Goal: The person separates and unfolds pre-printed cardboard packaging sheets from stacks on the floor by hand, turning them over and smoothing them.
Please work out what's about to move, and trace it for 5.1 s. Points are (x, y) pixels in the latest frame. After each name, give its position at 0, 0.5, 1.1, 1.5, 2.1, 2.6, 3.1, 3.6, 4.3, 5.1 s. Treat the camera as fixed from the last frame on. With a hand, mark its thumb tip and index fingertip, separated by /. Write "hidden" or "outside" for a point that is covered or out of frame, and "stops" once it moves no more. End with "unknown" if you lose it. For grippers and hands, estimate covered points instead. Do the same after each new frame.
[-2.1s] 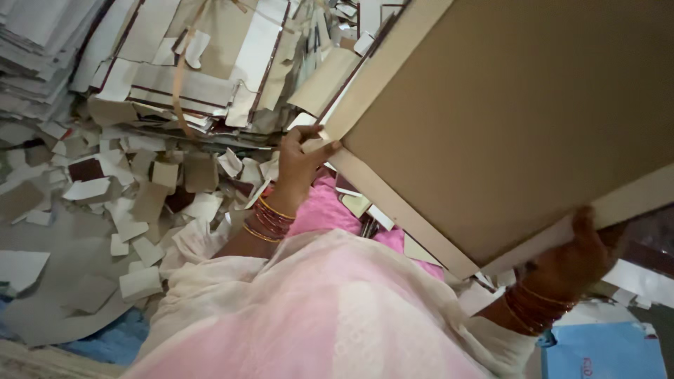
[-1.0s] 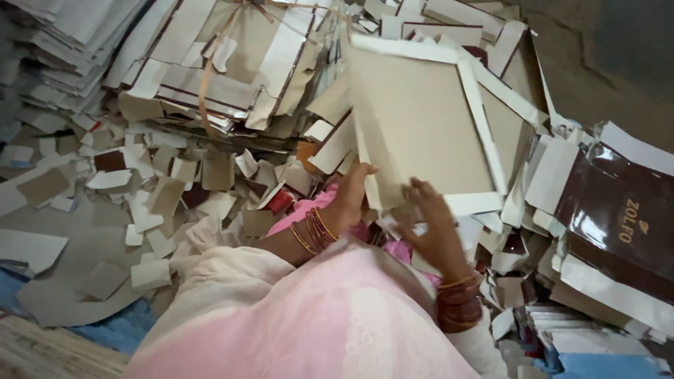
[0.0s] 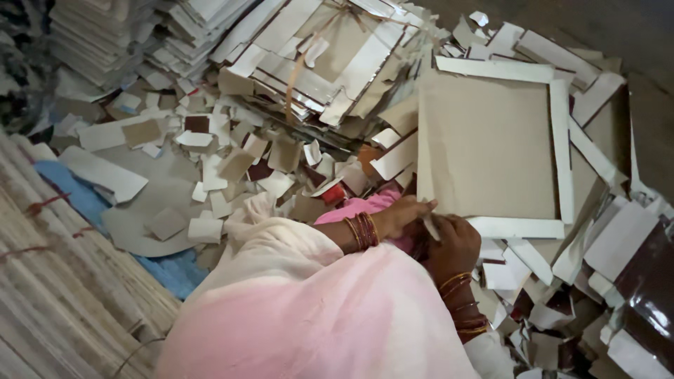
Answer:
light blue maler cardboard box sheet: (493, 149) (490, 150) (498, 143) (500, 141) (501, 136) (485, 144) (480, 146) (485, 149) (493, 162) outside
left hand: (437, 204)/(436, 213) (437, 204)/(437, 214) (440, 212)/(437, 222) (442, 213)/(436, 220) (434, 198)/(433, 204) (441, 218)/(440, 207) (438, 217)/(437, 207) (435, 208)/(435, 201) (438, 256)/(448, 243) (437, 213)/(447, 197)
right hand: (434, 233)/(436, 216) (428, 232)/(433, 233) (438, 228)/(434, 235) (439, 233)/(434, 240) (404, 273)/(412, 276) (449, 241)/(462, 247) (460, 234)/(464, 232) (433, 266)/(436, 262) (520, 249)/(518, 243) (648, 286)/(662, 281)

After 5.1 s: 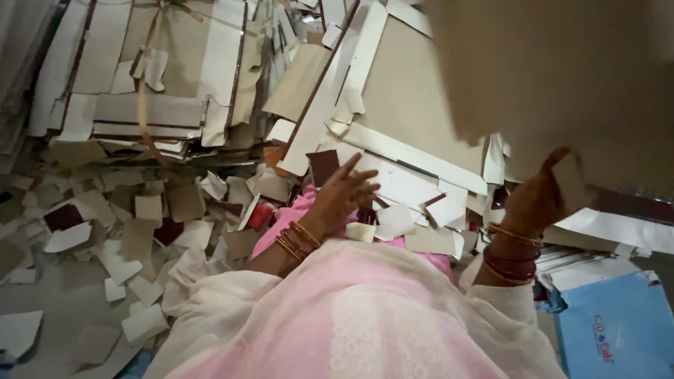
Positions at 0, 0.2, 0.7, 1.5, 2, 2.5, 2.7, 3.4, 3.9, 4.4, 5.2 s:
light blue maler cardboard box sheet: (548, 63) (400, 69) (395, 96) (386, 118) (388, 82) (413, 69) (438, 69) (440, 91) (408, 71) (424, 106) (462, 94)
left hand: (356, 176)/(360, 154) (316, 157)/(345, 148) (345, 167)/(351, 169) (350, 160)/(357, 142) (355, 165)/(341, 142) (348, 160)/(342, 145) (349, 165)/(348, 152) (302, 136)/(309, 125) (318, 154)/(325, 150) (318, 153)/(316, 140) (333, 163)/(338, 140)
right hand: (551, 152)/(559, 143) (455, 171)/(430, 157) (457, 196)/(436, 174) (465, 196)/(468, 185) (432, 195)/(437, 181) (443, 182)/(446, 179) (450, 177)/(456, 170) (515, 209)/(522, 189) (504, 241)/(463, 182) (420, 183)/(410, 176) (479, 187)/(481, 172)

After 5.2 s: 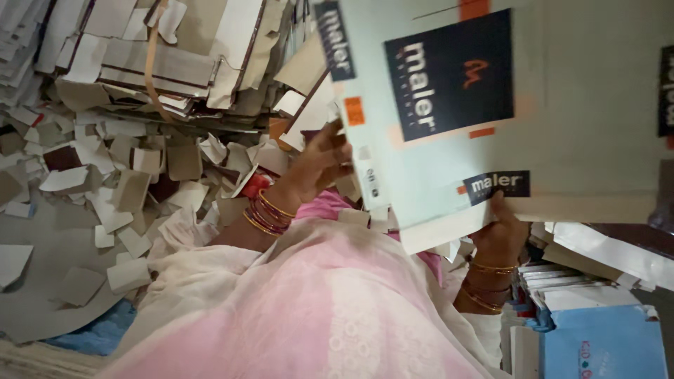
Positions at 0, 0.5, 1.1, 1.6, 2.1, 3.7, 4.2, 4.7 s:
light blue maler cardboard box sheet: (495, 95) (488, 88) (429, 75) (411, 97) (426, 108) (448, 115) (430, 143) (500, 123)
left hand: (351, 147)/(358, 124) (354, 153)/(355, 135) (367, 162)/(366, 148) (391, 188)/(390, 166) (336, 153)/(326, 127) (299, 99)/(292, 71) (292, 107)/(293, 83) (284, 81)/(294, 64)
right hand: (495, 194)/(499, 179) (510, 195)/(502, 181) (404, 186)/(403, 185) (437, 179)/(414, 171) (437, 189)/(435, 188) (492, 229)/(501, 223) (549, 224)/(541, 190) (546, 224)/(562, 212)

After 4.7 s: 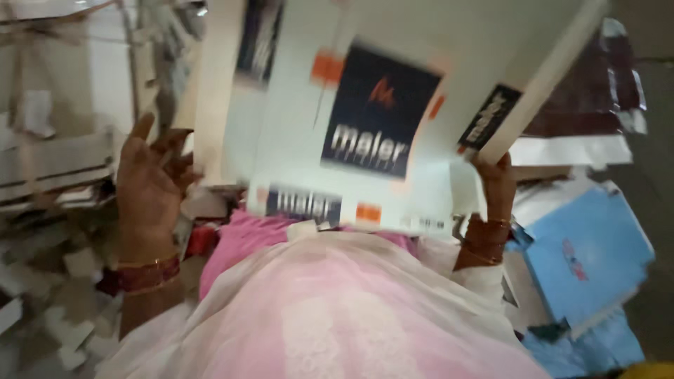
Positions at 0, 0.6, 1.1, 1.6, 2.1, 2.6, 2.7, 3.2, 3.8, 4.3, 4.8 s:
light blue maler cardboard box sheet: (384, 95) (601, 76) (533, 103) stops
light blue maler cardboard box sheet: hidden (346, 71) (346, 71) (343, 81) (321, 101) (308, 101) (308, 101) (330, 93) (337, 92) (336, 89) (311, 106)
left hand: (157, 146)/(162, 124) (303, 188)/(304, 179) (302, 188)/(301, 179) (314, 194)/(316, 188) (310, 152)/(299, 154) (267, 150)/(274, 142) (267, 150)/(275, 142) (265, 154)/(271, 144) (271, 156)/(273, 146) (215, 96)/(205, 78) (309, 208)/(325, 183)
right hand: (479, 160)/(488, 143) (556, 155)/(574, 153) (535, 145)/(579, 151) (366, 157)/(367, 136) (317, 185)/(312, 174) (376, 179)/(379, 162) (382, 176)/(393, 155) (413, 172)/(411, 145) (421, 148)/(410, 143) (376, 178)/(367, 172) (349, 183)/(339, 182)

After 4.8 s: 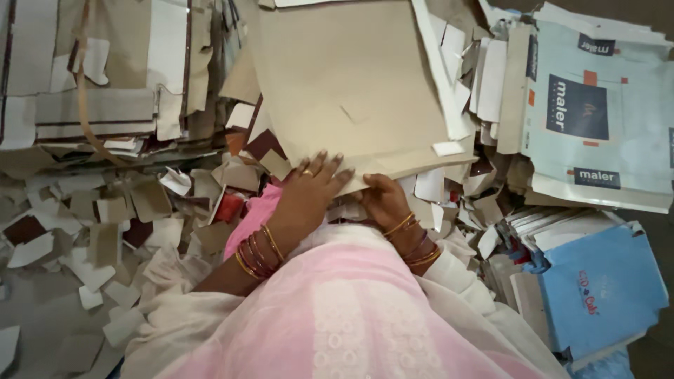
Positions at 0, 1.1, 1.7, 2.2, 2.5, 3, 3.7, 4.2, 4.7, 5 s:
light blue maler cardboard box sheet: (353, 89) (326, 89) (334, 80) (345, 41) (361, 48) (386, 52) (390, 52) (403, 55) (407, 68) (347, 43)
left hand: (329, 189)/(350, 167) (290, 155)/(313, 143) (294, 177)/(291, 157) (316, 157)/(313, 149) (328, 171)/(326, 164) (262, 139)/(276, 111) (272, 139)/(273, 122) (260, 137)/(255, 117) (251, 126)/(252, 115) (276, 138)/(279, 126)
right hand: (369, 174)/(360, 172) (381, 195)/(347, 160) (374, 192)/(343, 172) (412, 163)/(448, 140) (381, 177)/(376, 165) (434, 175)/(439, 158) (445, 174)/(449, 154) (466, 179)/(471, 162) (497, 180)/(494, 161) (480, 183)/(426, 151)

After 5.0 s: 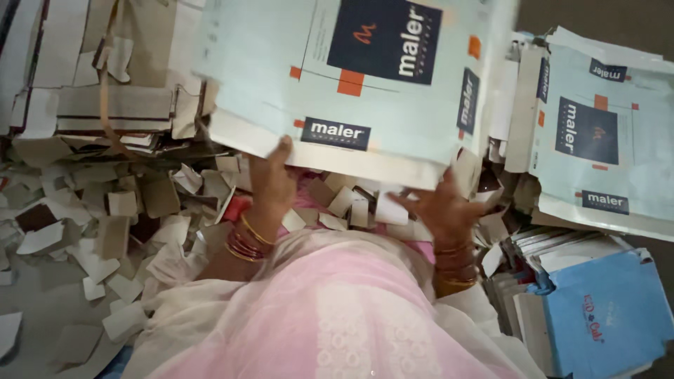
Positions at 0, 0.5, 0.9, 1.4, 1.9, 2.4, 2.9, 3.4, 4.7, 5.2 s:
light blue maler cardboard box sheet: (358, 47) (362, 61) (401, 56) (387, 73) (408, 60) (414, 65) (372, 54) (407, 48) (421, 71) (422, 74)
left hand: (286, 138)/(290, 127) (333, 167)/(337, 159) (315, 154)/(318, 143) (290, 139)/(309, 131) (296, 147)/(293, 125) (314, 165)/(313, 150) (325, 157)/(321, 144) (305, 154)/(314, 159) (264, 159)/(298, 140) (290, 149)/(281, 130)
right hand: (487, 188)/(434, 155) (418, 161)/(406, 158) (405, 163)/(400, 155) (437, 175)/(440, 157) (467, 165)/(475, 146) (493, 170)/(490, 149) (390, 194)/(385, 189) (419, 176)/(412, 171) (471, 189)/(478, 177) (492, 183)/(493, 179)

